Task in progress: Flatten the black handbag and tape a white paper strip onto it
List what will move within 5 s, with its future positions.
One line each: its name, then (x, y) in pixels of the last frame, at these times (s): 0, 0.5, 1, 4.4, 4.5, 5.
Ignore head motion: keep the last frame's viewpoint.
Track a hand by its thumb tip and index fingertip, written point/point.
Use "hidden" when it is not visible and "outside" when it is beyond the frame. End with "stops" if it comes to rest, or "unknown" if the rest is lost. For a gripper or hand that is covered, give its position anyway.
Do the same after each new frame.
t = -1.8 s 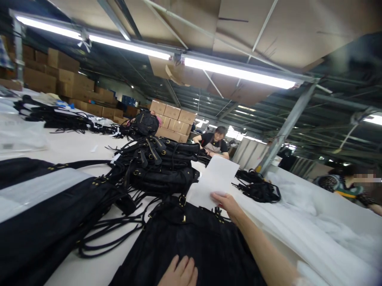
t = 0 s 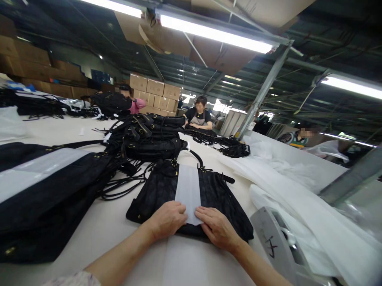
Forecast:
left hand: (185, 224)/(182, 223) (183, 237)/(186, 222) (184, 237)/(187, 223) (175, 216)/(177, 207) (173, 215)/(180, 200) (195, 209)/(197, 207)
right hand: (204, 223)/(193, 215) (215, 259)/(193, 237) (206, 259)/(195, 250) (201, 222)/(195, 216) (202, 221)/(197, 220) (248, 215)/(243, 214)

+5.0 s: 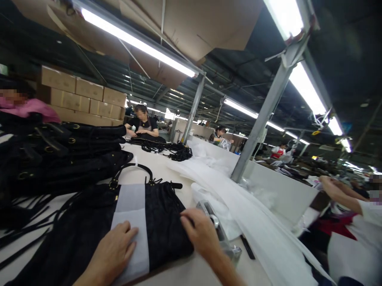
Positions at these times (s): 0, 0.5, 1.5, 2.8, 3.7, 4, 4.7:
piece of clear tape: hidden hidden (179, 260) (140, 208) (141, 203) (139, 206) (140, 212)
left hand: (133, 239)/(138, 233) (133, 236)/(137, 234) (133, 240)/(138, 235) (135, 242)/(141, 236) (137, 243)/(143, 225) (137, 243)/(144, 227) (128, 234)/(133, 229)

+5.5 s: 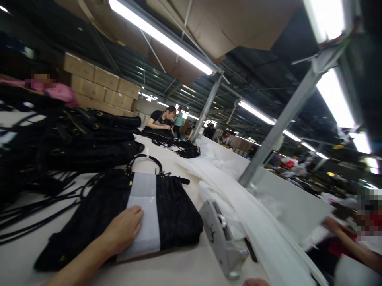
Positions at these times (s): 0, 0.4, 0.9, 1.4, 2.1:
piece of clear tape: (202, 224) (136, 196) stops

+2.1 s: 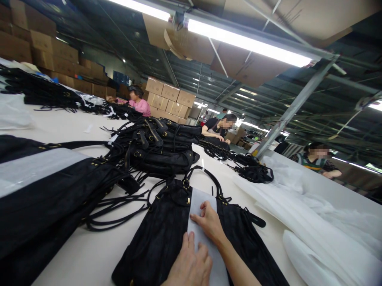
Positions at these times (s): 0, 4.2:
black handbag: (200, 241) (204, 223)
white paper strip: (202, 230) (194, 218)
left hand: (211, 272)/(207, 256) outside
right hand: (193, 216)/(201, 210) (247, 210)/(247, 227)

